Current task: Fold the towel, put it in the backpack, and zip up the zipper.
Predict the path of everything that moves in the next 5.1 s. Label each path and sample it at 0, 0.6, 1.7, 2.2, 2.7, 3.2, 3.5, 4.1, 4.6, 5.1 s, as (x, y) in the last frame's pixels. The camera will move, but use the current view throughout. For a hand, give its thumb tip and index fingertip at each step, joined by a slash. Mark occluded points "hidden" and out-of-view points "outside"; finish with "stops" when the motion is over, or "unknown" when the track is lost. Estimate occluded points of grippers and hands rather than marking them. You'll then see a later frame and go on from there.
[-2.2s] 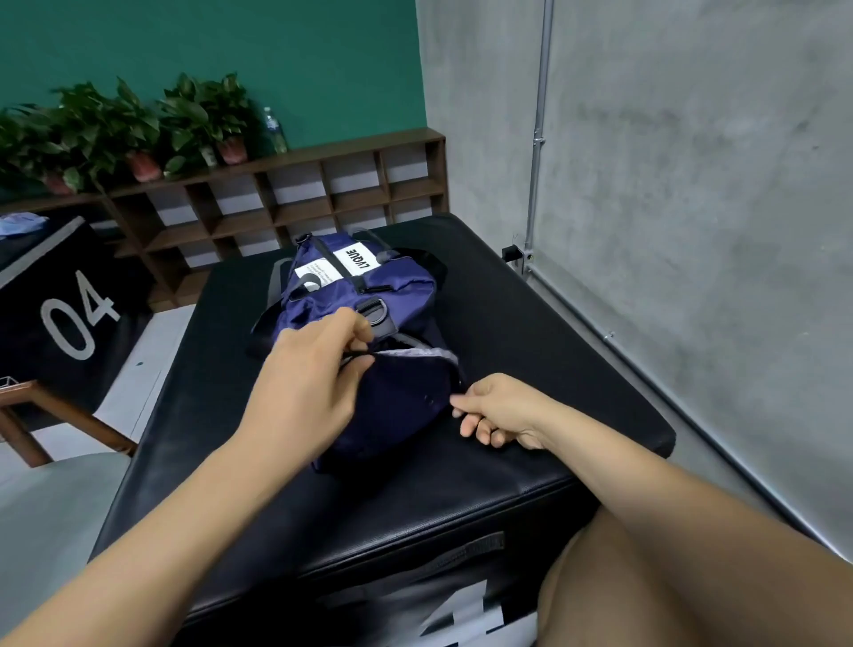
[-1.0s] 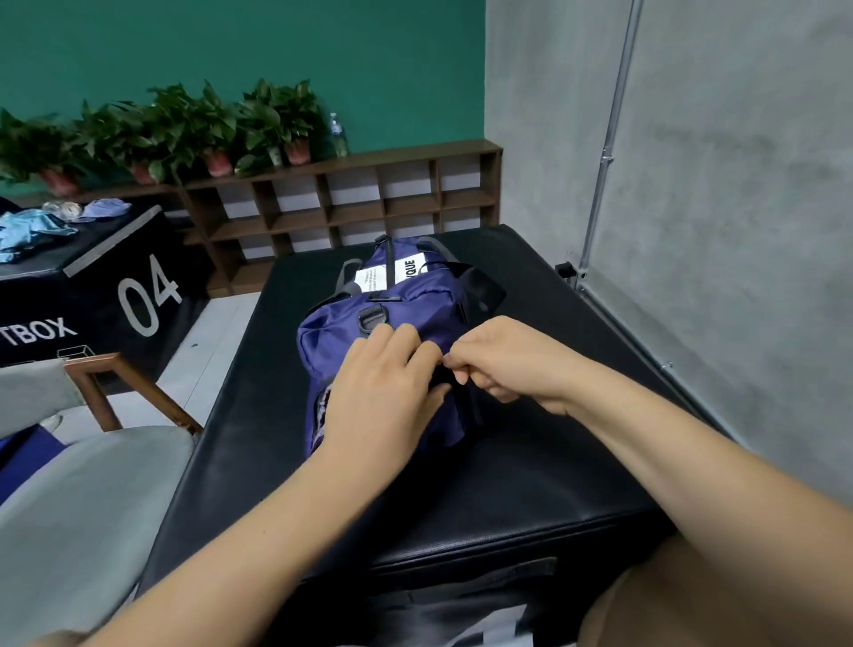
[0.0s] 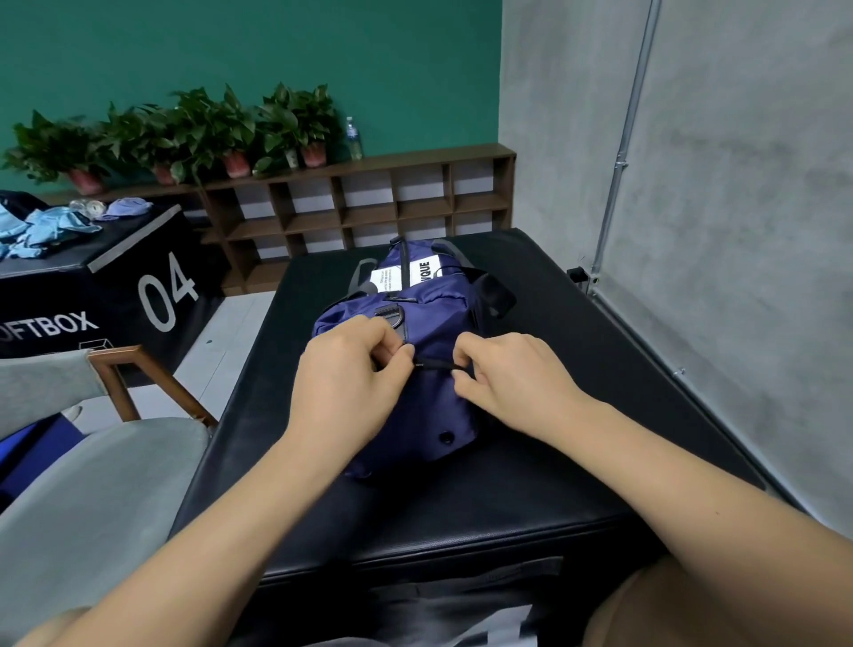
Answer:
navy blue duffel bag: (407, 340) (396, 348) (401, 339) (403, 337) (406, 339) (412, 341) (414, 349) (416, 347) (381, 350) (364, 371)
left hand: (403, 348)/(393, 364) (354, 363)/(349, 384) (389, 384)/(388, 380) (392, 376)/(413, 358) (419, 374)/(400, 371) (369, 393)/(349, 413) (374, 473)/(353, 494) (401, 463)/(376, 471) (399, 445)/(387, 433) (269, 421)/(241, 387)
right hand: (455, 373)/(468, 368) (460, 379)/(472, 370) (431, 357)/(444, 348) (431, 355)/(441, 348) (438, 363)/(444, 354) (464, 359)/(474, 352) (466, 364)/(476, 357) (497, 384)/(498, 367) (425, 401)/(439, 406) (294, 474)/(286, 425)

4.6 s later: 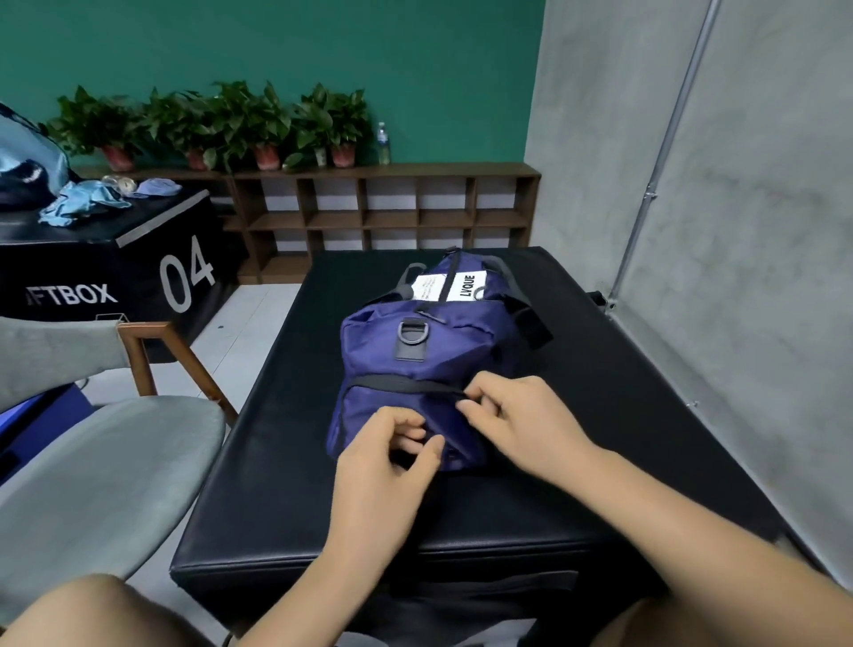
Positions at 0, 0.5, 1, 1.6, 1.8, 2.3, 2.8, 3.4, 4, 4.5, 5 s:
navy blue duffel bag: (426, 350) (406, 368) (409, 370) (407, 369) (399, 369) (400, 362) (400, 364) (405, 366) (402, 369) (404, 364) (415, 371)
left hand: (437, 443)/(428, 430) (312, 407)/(291, 371) (364, 372)/(378, 335) (355, 373)/(351, 354) (349, 376)/(350, 357) (348, 360)/(353, 339) (332, 338)/(343, 340) (325, 326)/(339, 330) (318, 330)/(335, 336) (299, 320)/(316, 324) (319, 359)/(312, 330)
right hand: (464, 404)/(477, 410) (331, 461)/(325, 413) (496, 387)/(484, 404) (424, 217)/(434, 234) (390, 260)/(400, 266) (374, 371)/(401, 390) (356, 379)/(372, 387) (371, 373)/(391, 382) (435, 350)/(440, 383) (451, 365)/(470, 397) (561, 344)/(581, 354)

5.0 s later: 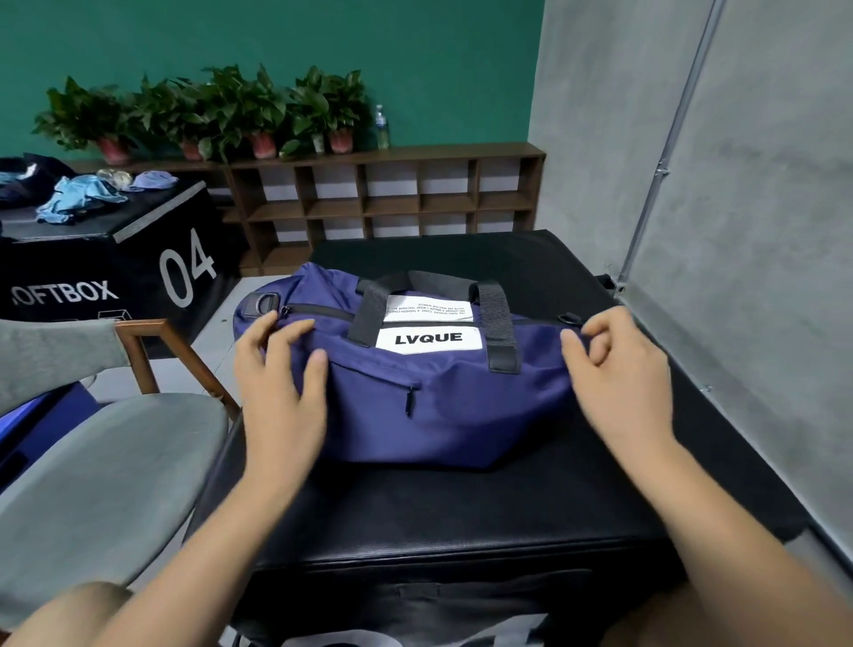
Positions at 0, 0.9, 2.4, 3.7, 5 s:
navy blue duffel bag: (416, 367) (436, 343) (426, 358) (348, 371) (357, 368)
left hand: (315, 357)/(306, 326) (400, 370)/(382, 326) (439, 412)/(419, 415) (238, 412)/(238, 416) (326, 400)/(333, 459)
right hand: (570, 335)/(592, 345) (541, 402)/(560, 430) (444, 448)/(455, 475) (423, 419)/(449, 445) (401, 268)/(421, 284)

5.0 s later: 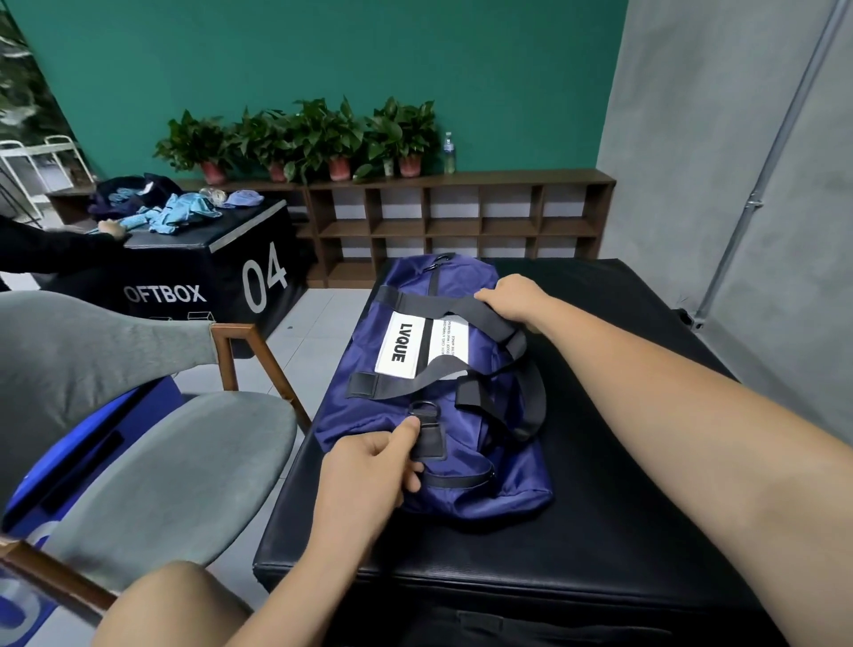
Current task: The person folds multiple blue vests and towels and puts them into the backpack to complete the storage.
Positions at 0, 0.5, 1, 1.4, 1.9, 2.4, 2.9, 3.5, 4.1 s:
navy blue duffel bag: (433, 387) (442, 375) (483, 389) (482, 384) (482, 385) (478, 394) (486, 383) stops
left hand: (411, 416)/(415, 475) (346, 385)/(329, 424) (344, 346)/(337, 365) (378, 440)/(399, 420) (392, 390)/(395, 388) (386, 286)/(365, 306) (358, 369)/(324, 394) (355, 378)/(332, 405) (335, 370)/(334, 391)
right hand: (477, 292)/(495, 309) (545, 298)/(552, 312) (592, 356)/(603, 401) (527, 455)/(502, 430) (558, 395)/(554, 396) (504, 251)/(506, 248) (416, 435)/(434, 439) (416, 428)/(425, 425) (368, 429)/(381, 431)

